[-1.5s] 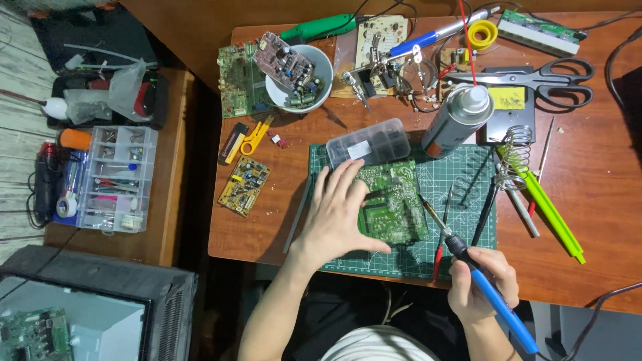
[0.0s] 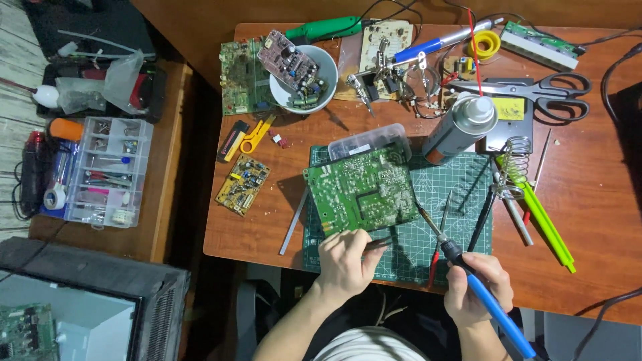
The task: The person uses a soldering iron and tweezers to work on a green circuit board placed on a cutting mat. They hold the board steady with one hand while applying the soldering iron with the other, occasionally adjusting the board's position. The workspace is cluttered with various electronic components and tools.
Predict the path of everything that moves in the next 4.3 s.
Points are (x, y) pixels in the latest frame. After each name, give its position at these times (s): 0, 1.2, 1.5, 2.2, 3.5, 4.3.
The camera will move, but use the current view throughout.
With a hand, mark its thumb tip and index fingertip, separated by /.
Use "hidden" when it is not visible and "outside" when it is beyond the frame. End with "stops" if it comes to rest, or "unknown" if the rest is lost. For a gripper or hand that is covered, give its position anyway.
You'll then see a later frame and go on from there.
left hand: (381, 251)/(365, 250) (341, 230)/(337, 230) (374, 237)/(341, 235) (382, 227)/(342, 223) stops
right hand: (458, 269)/(471, 260) (441, 269)/(454, 259) (447, 268)/(460, 259) stops

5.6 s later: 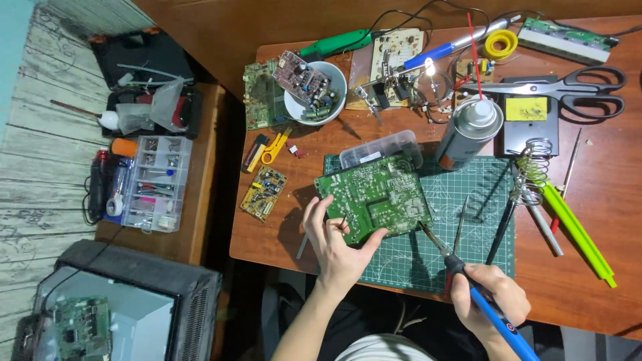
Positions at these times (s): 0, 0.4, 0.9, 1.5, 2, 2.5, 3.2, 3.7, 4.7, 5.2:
blue soldering iron: (473, 292) (477, 293) (478, 293) (477, 292) (474, 292) (473, 291) (473, 288) (469, 289) (496, 291) (532, 322)
left hand: (382, 227)/(347, 234) (376, 224)/(348, 236) (373, 224)/(345, 235) (371, 225)/(343, 237) (372, 225)/(343, 233) (371, 224)/(344, 234) (368, 223)/(343, 233) (369, 223)/(345, 233) (403, 257)/(367, 265) (393, 255)/(367, 258)
right hand: (460, 274)/(470, 273) (461, 274)/(471, 272) (461, 273)/(471, 272) (462, 276)/(474, 271) (456, 276)/(469, 270) (457, 274)/(469, 269) (454, 273)/(468, 266) (452, 274)/(466, 268) (474, 268)/(487, 261) (511, 301)/(539, 299)

